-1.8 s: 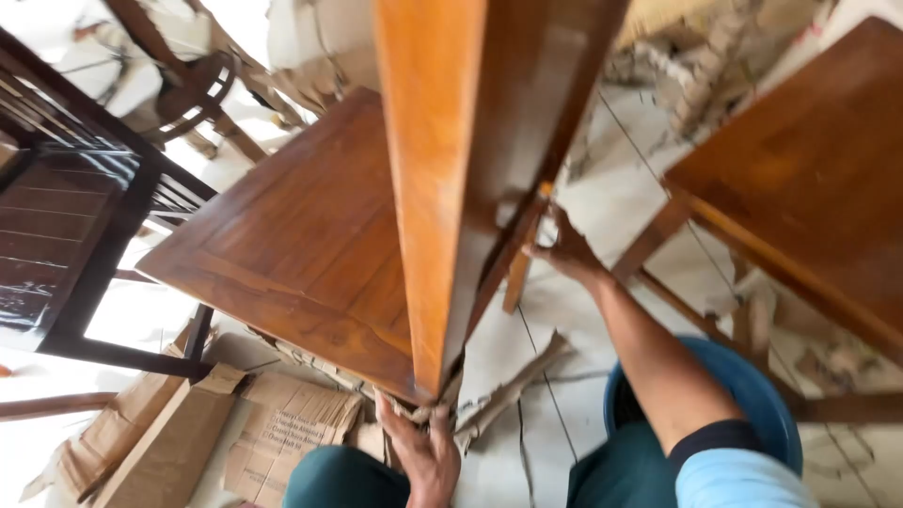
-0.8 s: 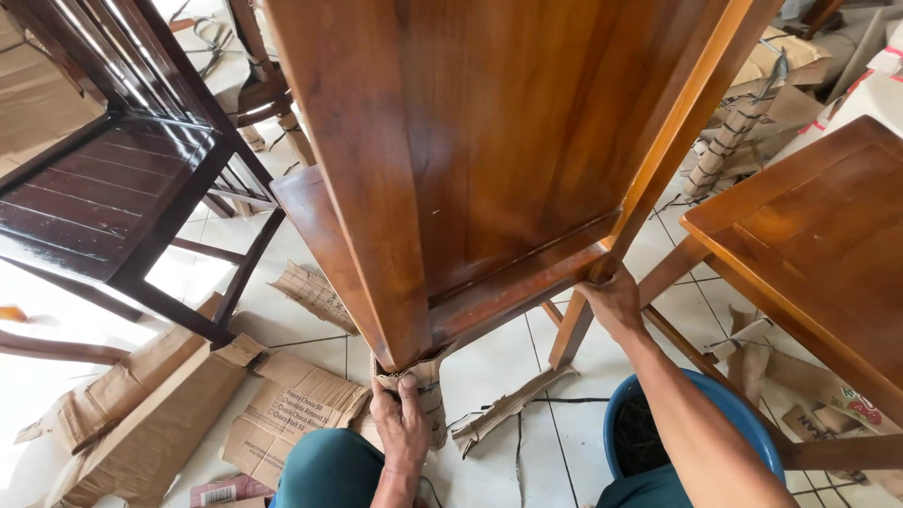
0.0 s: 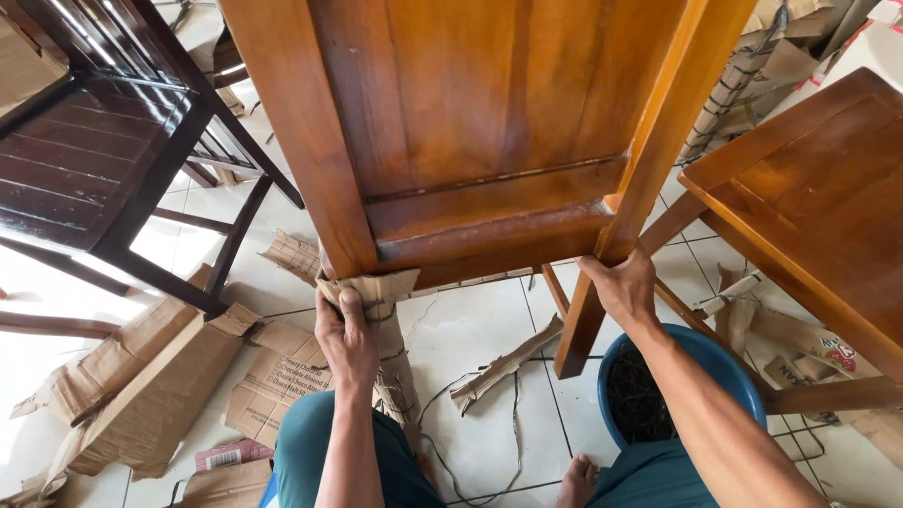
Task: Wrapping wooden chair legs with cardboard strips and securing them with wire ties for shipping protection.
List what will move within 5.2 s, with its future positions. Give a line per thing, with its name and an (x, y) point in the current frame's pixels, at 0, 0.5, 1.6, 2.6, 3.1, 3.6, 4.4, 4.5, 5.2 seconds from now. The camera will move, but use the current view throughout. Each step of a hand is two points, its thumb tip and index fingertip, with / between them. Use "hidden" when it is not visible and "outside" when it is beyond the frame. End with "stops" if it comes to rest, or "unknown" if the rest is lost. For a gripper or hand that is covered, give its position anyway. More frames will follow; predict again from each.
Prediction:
orange-brown wooden chair: (487, 190) (475, 187) (466, 120) (466, 120) (468, 152) (465, 161) (474, 168) (473, 166) (447, 135)
left hand: (343, 289)/(344, 272) (327, 263)/(336, 265) (367, 190)/(337, 182) (363, 160)/(336, 156) (367, 196)/(337, 193) (375, 228)/(340, 220) (373, 253)/(339, 245) (374, 255)/(337, 247) (361, 209)/(332, 202)
right hand: (582, 261)/(604, 255) (583, 260)/(606, 254) (562, 178)/(588, 168) (553, 214)/(582, 214) (562, 246)/(593, 245) (579, 266)/(604, 263) (587, 290)/(617, 277) (587, 296)/(617, 283) (567, 254)/(591, 252)

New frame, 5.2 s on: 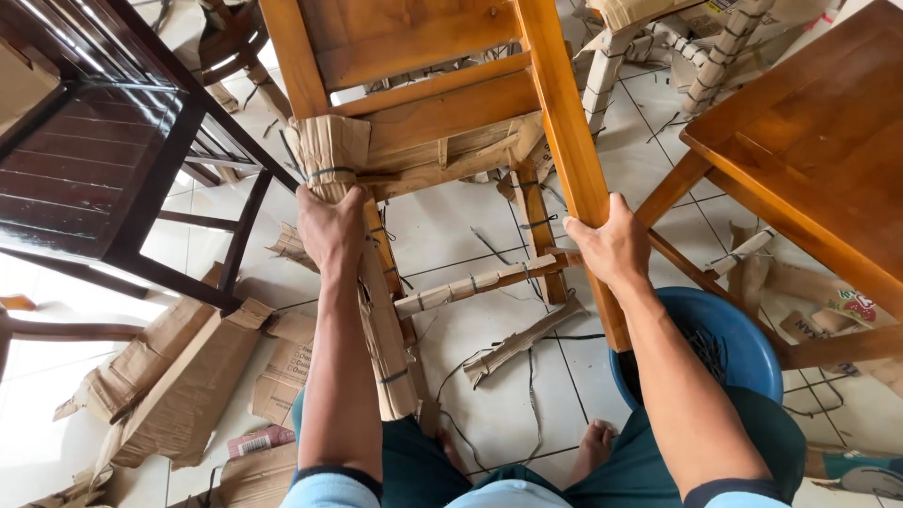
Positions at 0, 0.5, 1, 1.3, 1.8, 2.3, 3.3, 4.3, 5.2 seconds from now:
orange-brown wooden chair: (437, 113) (434, 108) (437, 114) (430, 125) (437, 128) (434, 129) (440, 218) (430, 169) (421, 144)
left hand: (359, 196)/(329, 192) (358, 178)/(331, 174) (363, 174)/(335, 173) (364, 180)/(337, 178) (369, 183)/(319, 168) (389, 304)/(331, 276) (296, 312)/(283, 299) (332, 345)/(329, 338) (351, 287)/(352, 281)
right hand: (569, 225)/(594, 222) (557, 202)/(577, 199) (549, 192)/(567, 191) (541, 192)/(561, 191) (565, 219)/(583, 205) (596, 263)/(586, 262) (587, 286)/(574, 274) (578, 288)/(573, 277) unknown

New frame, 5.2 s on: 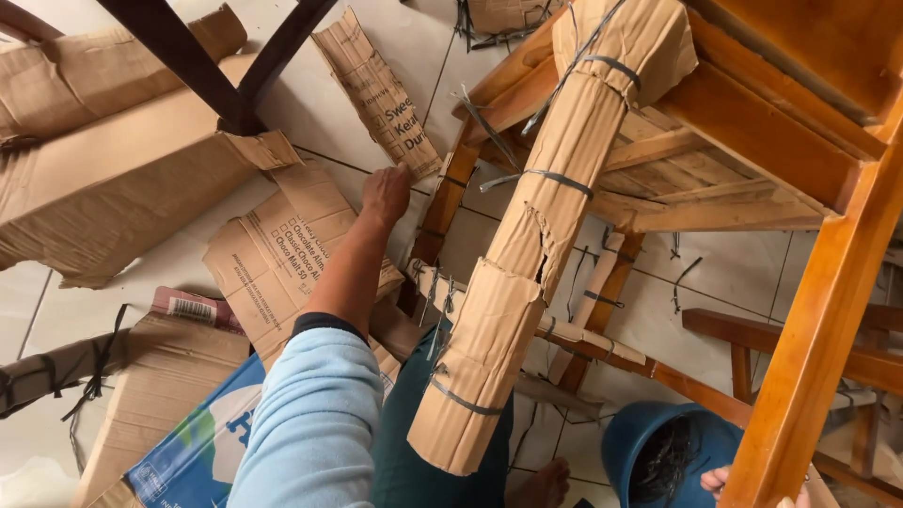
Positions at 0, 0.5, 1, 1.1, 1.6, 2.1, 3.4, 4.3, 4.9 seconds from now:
orange-brown wooden chair: (719, 158) (729, 133) (718, 122) stops
creased cardboard strip: (377, 96) (371, 120) hidden outside (866, 489) (829, 420) (874, 426) (881, 453) (893, 444)
left hand: (398, 184)/(402, 175) (342, 154)/(359, 140) unknown

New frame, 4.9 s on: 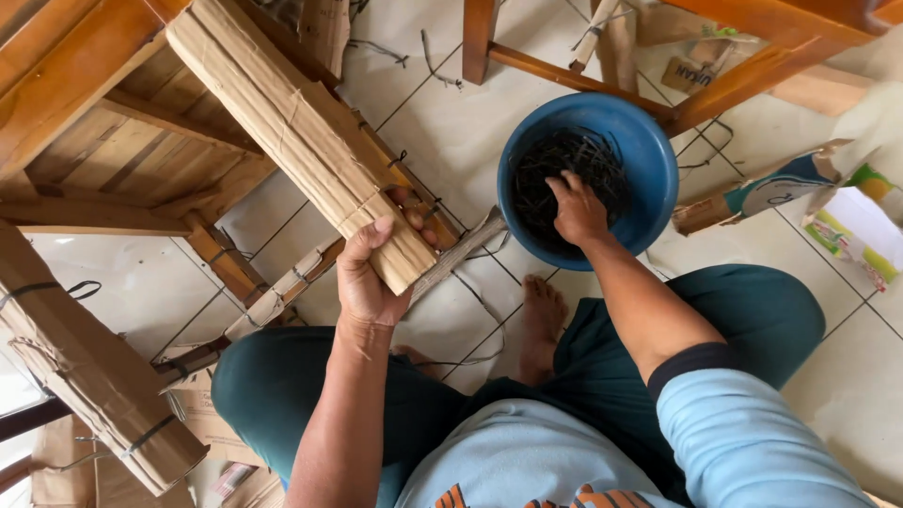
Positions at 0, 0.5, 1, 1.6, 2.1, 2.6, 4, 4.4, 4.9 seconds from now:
black wire tie: hidden (576, 146) (581, 53) (369, 203) (331, 251) (379, 228) (411, 204) (405, 195) (416, 162)
left hand: (389, 219)/(401, 190) (377, 218)/(403, 192) (304, 224)/(392, 196) (381, 253)/(339, 222) (344, 246)/(358, 230) (318, 258)/(342, 244) (423, 229)/(400, 177) (414, 204)/(406, 217) (402, 192)/(399, 219)
right hand: (564, 212)/(550, 186) (582, 153)/(578, 150) (577, 84)/(568, 91) (402, 194)/(399, 188) (393, 213)/(384, 144) (427, 211)/(436, 242) (443, 189)/(435, 195) (414, 183)/(428, 192) (443, 193)/(432, 193)

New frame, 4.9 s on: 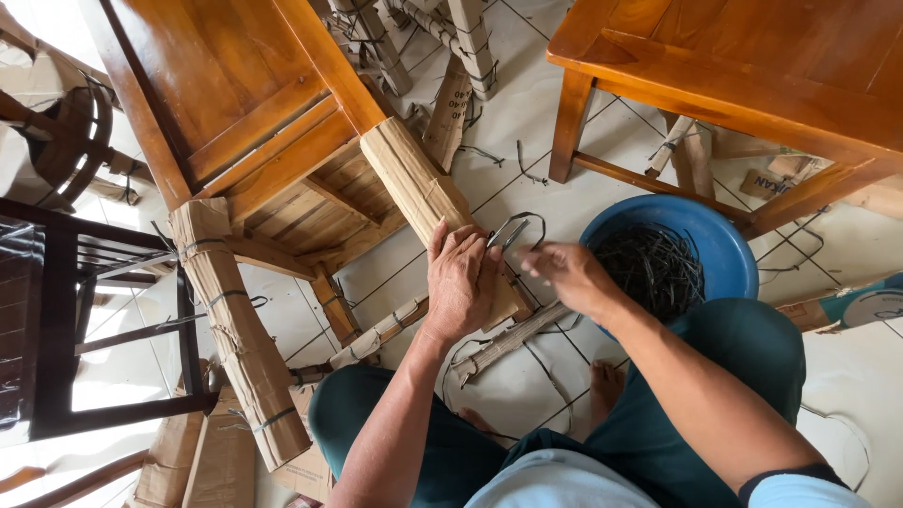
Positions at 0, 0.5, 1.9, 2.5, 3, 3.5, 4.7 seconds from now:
black wire tie: (511, 230) (508, 235) (492, 241) (493, 248) (500, 254) (499, 261) (489, 256)
left hand: (499, 249)/(493, 270) (503, 251)/(500, 262) (504, 258)/(501, 259) (494, 252)/(491, 255) (497, 256)/(495, 259) (503, 267)/(510, 257) (484, 265)/(489, 283)
right hand: (528, 256)/(519, 256) (531, 232)/(522, 241) (494, 243)/(493, 240) (501, 251)/(499, 253) (505, 253)/(502, 270) (500, 244)/(500, 265) (518, 222)/(525, 247)

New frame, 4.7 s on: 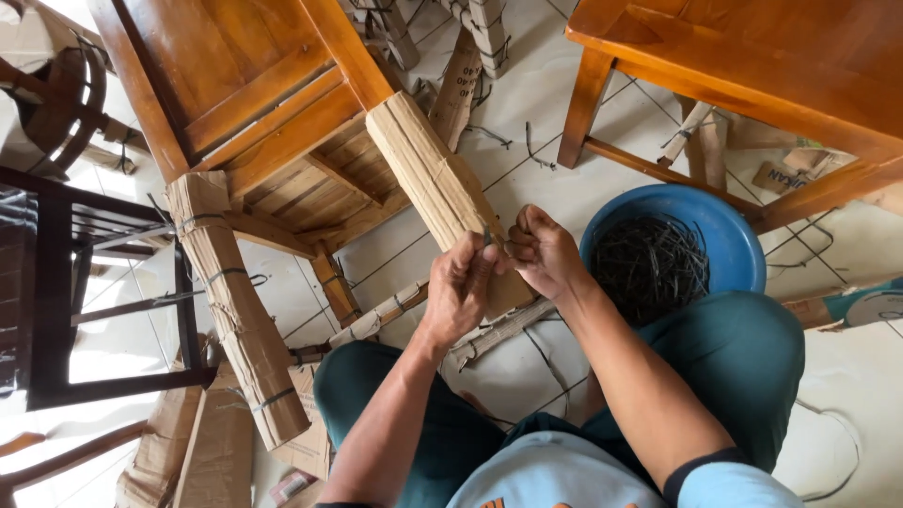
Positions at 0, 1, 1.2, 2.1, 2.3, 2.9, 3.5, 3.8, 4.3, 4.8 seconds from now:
black wire tie: (497, 243) (523, 235) (521, 231) (512, 249) (512, 239) (507, 240) (509, 253) stops
left hand: (492, 252)/(497, 271) (516, 251)/(524, 247) (514, 248)/(524, 243) (506, 248)/(511, 246) (509, 248)/(512, 242) (501, 265)/(487, 221) (498, 258)/(501, 253) (513, 263)/(509, 259) (510, 262)/(503, 265) (496, 268)/(491, 265)
right hand: (527, 208)/(532, 234) (539, 173)/(543, 176) (566, 205)/(571, 186) (539, 266)/(535, 266) (518, 259)/(519, 224) (512, 248)/(513, 240) (514, 247)/(504, 256) (515, 246)/(506, 256) (514, 241)/(513, 251) (534, 241)/(532, 264)

